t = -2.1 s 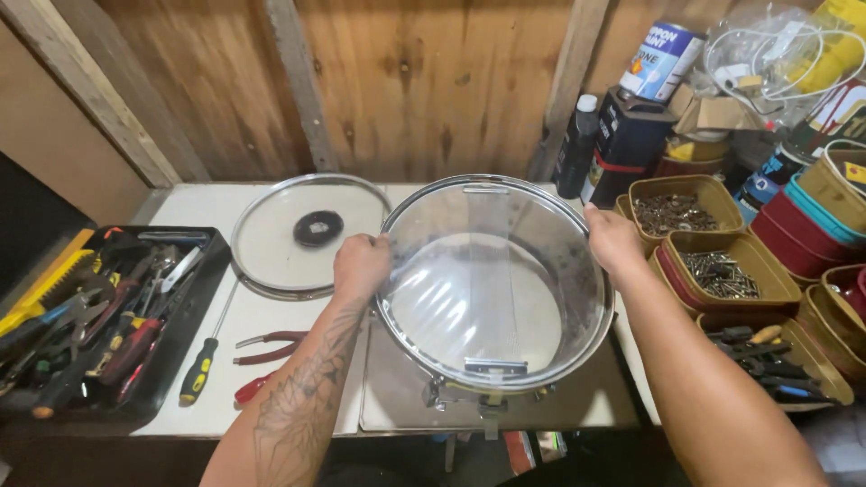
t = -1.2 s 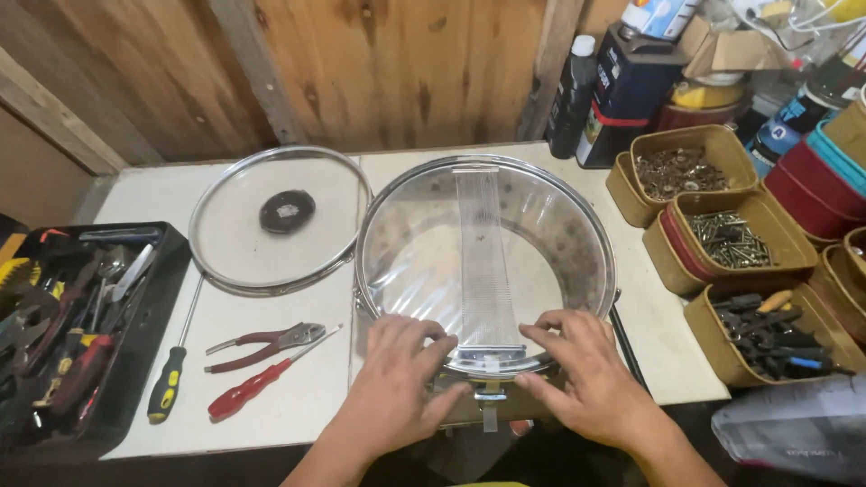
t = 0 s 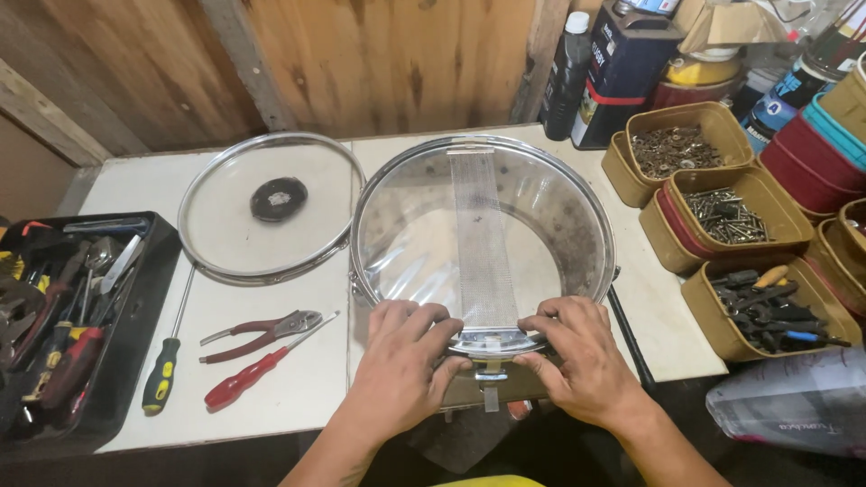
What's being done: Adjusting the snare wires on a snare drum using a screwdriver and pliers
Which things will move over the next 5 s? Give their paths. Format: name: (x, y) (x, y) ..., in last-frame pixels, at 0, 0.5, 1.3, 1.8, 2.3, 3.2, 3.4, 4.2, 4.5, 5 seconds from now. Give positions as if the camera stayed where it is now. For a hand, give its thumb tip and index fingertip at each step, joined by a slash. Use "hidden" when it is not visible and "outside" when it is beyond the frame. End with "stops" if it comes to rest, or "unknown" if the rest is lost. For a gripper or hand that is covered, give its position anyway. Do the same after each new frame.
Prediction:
chrome snare drum with clear head: (483, 257) (484, 255) (482, 251) (482, 251) (488, 237) (491, 225) (486, 226) (491, 221) stops
green and yellow screwdriver: (169, 349) (169, 349) (169, 349) (169, 349) (169, 349) (163, 349) (156, 347) (368, 427) stops
left hand: (469, 361)/(460, 325) (449, 362)/(456, 318) (445, 347)/(436, 315) (445, 347)/(434, 319) (341, 371)/(336, 360) (189, 377)/(165, 356) (157, 384)/(149, 379) (363, 474)/(355, 436) stops
right hand: (519, 358)/(525, 325) (507, 392)/(502, 417) (481, 376)/(489, 414) (480, 381)/(475, 416) (464, 363)/(455, 391) (451, 345)/(432, 360) (447, 347)/(435, 369) (430, 329)/(418, 347) (428, 329)/(419, 351) (429, 328)/(424, 354)

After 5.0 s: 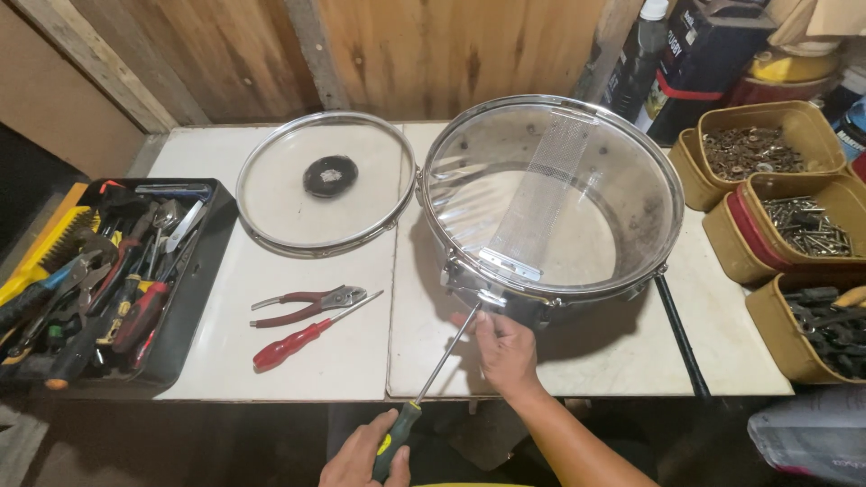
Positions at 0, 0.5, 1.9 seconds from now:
green and yellow screwdriver: (415, 403) (413, 402) (432, 418)
left hand: (403, 450)/(397, 411) (405, 459)/(386, 431) (423, 465)/(402, 431)
right hand: (478, 314)/(470, 340) (477, 315)/(467, 338) (476, 315)/(461, 319)

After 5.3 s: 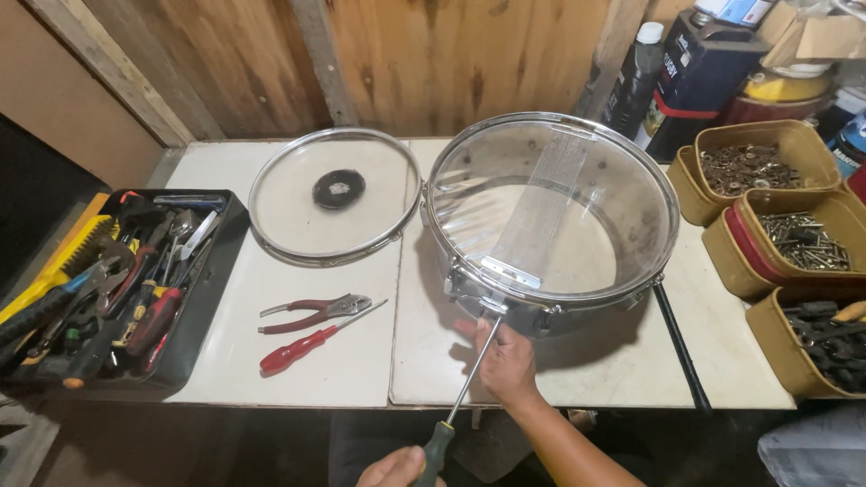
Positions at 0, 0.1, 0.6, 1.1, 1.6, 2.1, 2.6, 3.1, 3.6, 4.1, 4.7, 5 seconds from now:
green and yellow screwdriver: hidden hidden (361, 383) (368, 348) stops
right hand: (479, 322)/(464, 334) (479, 323)/(466, 337) (486, 324)/(463, 335) (492, 329)/(504, 359) (496, 363)/(503, 366) (508, 326)/(517, 275) (509, 326)/(510, 282) (501, 323)/(511, 283) (508, 326)/(511, 282) (496, 326)/(511, 281) (503, 321)/(512, 282) (503, 319)/(511, 285)

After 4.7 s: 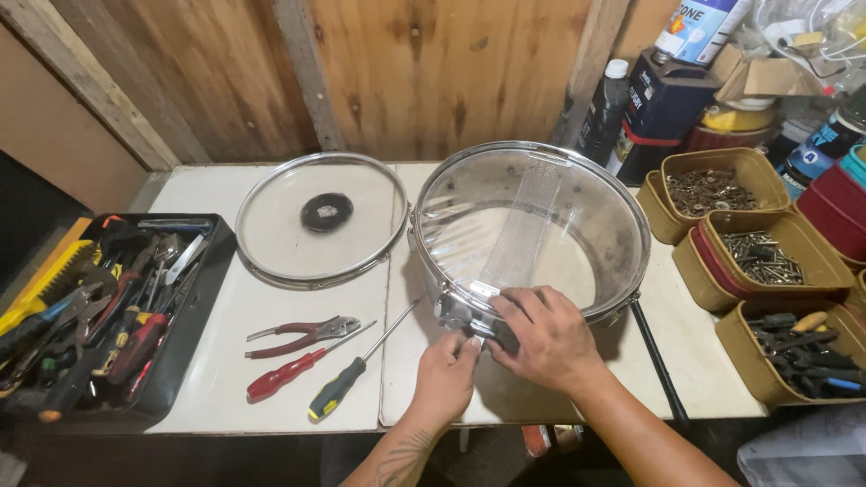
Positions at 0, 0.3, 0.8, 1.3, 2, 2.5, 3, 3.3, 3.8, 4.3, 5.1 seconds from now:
left hand: (473, 338)/(468, 362) (474, 340)/(482, 345) (474, 340)/(475, 365) (477, 338)/(483, 364) (453, 337)/(451, 319) (451, 329)/(445, 321) (451, 336)/(451, 332) (449, 323)/(446, 326) (485, 336)/(466, 364) (485, 339)/(486, 349) (482, 344)/(464, 367)
right hand: (486, 336)/(494, 298) (486, 334)/(493, 301) (484, 338)/(494, 300) (488, 344)/(488, 321) (481, 345)/(482, 341) (479, 346)/(483, 345) (482, 345)/(483, 346) (481, 347)/(485, 341) (489, 344)/(483, 341) (484, 354)/(479, 347) (497, 341)/(503, 318)

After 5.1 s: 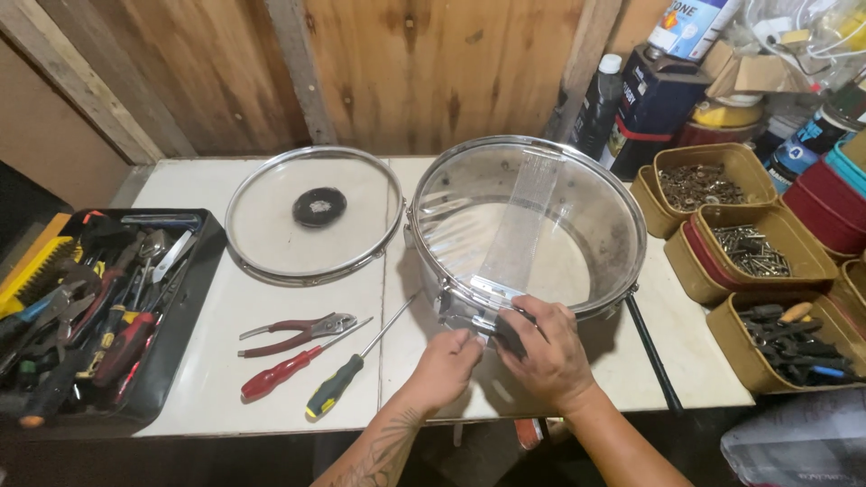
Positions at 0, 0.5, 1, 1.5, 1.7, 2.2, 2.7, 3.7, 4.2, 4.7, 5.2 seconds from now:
left hand: (480, 337)/(464, 360) (486, 336)/(478, 355) (487, 340)/(477, 367) (495, 350)/(479, 369) (497, 347)/(501, 287) (496, 347)/(501, 294) (503, 325)/(495, 305) (496, 355)/(488, 359) stops
right hand: (497, 334)/(504, 311) (498, 334)/(507, 304) (494, 349)/(499, 334) (493, 351)/(497, 343) (496, 345)/(496, 339) (505, 348)/(505, 341) (504, 341)/(507, 339) (503, 350)/(514, 341) (506, 345)/(500, 292) (505, 353)/(508, 293) (485, 345)/(511, 303)

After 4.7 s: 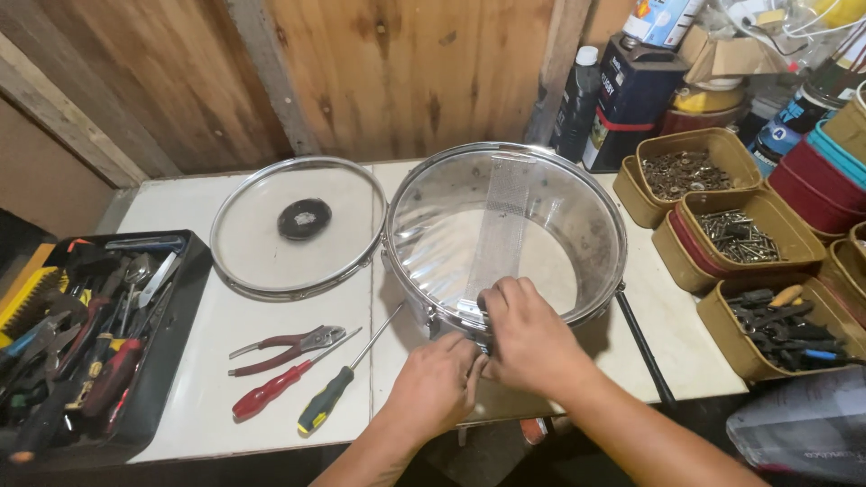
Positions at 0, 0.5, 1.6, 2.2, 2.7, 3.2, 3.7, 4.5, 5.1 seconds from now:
left hand: (482, 359)/(469, 370) (481, 360)/(466, 373) (480, 359)/(466, 372) (483, 362)/(473, 367) (489, 367)/(479, 373) (489, 380)/(487, 379) (425, 365)/(421, 351) (453, 301)/(443, 300) (458, 291)/(436, 302)
right hand: (490, 360)/(489, 299) (470, 353)/(493, 309) (458, 350)/(487, 307) (472, 363)/(486, 318) (490, 364)/(485, 355) (487, 370)/(484, 364) (478, 366)/(483, 362) (480, 364)/(484, 363) (489, 350)/(495, 350)

